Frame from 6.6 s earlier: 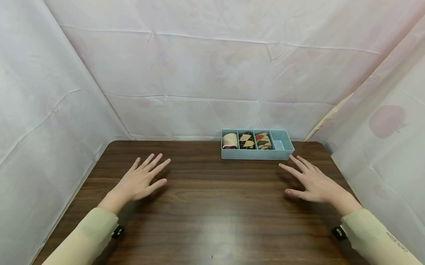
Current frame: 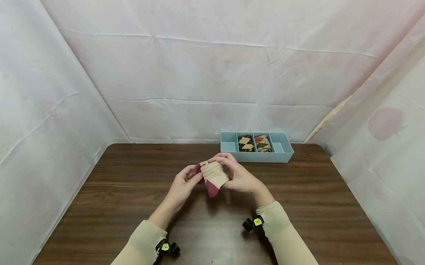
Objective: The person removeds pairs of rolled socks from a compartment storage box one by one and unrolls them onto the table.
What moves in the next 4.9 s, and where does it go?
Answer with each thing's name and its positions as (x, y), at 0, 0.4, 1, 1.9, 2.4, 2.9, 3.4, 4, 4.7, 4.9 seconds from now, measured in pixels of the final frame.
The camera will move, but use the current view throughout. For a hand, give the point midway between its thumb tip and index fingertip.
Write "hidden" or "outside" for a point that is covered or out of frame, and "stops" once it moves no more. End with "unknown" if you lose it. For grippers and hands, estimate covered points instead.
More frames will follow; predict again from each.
cream sock with maroon toe and purple stripes: (212, 177) (207, 181) (198, 180) (195, 181) (184, 190) (178, 195) (177, 202) (175, 203) (176, 204) (178, 205)
cream sock with maroon toe and purple stripes: (214, 176) (209, 181) (200, 178) (197, 179) (187, 187) (181, 191) (181, 197) (179, 198) (180, 199) (182, 200)
left hand: (201, 172) (197, 178) (191, 180) (187, 182) (171, 191) (170, 201) (171, 209) (168, 209) (169, 212) (171, 215)
right hand: (213, 175) (208, 180) (205, 180) (195, 182) (187, 186) (182, 189) (180, 194) (177, 194) (178, 196) (179, 197)

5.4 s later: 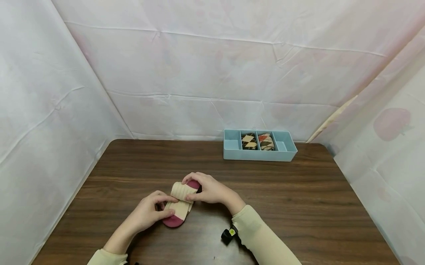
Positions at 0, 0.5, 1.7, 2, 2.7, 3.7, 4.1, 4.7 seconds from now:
cream sock with maroon toe and purple stripes: (186, 197) (188, 201) (189, 204) stops
left hand: (174, 209) (175, 210) (175, 208) (175, 209) (174, 218) (176, 215) stops
right hand: (182, 192) (183, 190) (184, 191) (183, 191) (185, 181) (184, 182) stops

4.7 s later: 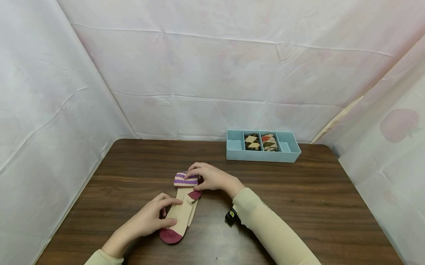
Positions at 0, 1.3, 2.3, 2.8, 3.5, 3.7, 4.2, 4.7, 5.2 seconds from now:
cream sock with maroon toe and purple stripes: (193, 207) (192, 207) (192, 204) (193, 205) (190, 206) (189, 206) (184, 207) stops
right hand: (187, 185) (188, 166) (189, 170) (189, 175) (188, 169) (187, 162) (190, 154) (188, 161) (185, 165)

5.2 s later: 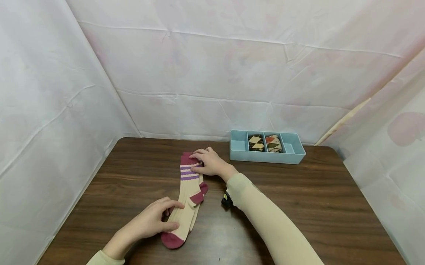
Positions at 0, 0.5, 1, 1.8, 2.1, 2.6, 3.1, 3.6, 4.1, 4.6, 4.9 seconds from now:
cream sock with maroon toe and purple stripes: (187, 197) (185, 199) (185, 200) (185, 199) (184, 200) (183, 201) (183, 201) (164, 193) (163, 195) stops
left hand: (179, 220) (177, 223) (177, 222) (174, 224) (173, 224) (172, 226) (169, 224) (151, 212) (150, 215) (149, 217) (148, 219)
right hand: (189, 165) (186, 166) (186, 166) (186, 167) (186, 167) (185, 168) (183, 162) (173, 156) (169, 164) (168, 168) (168, 168)

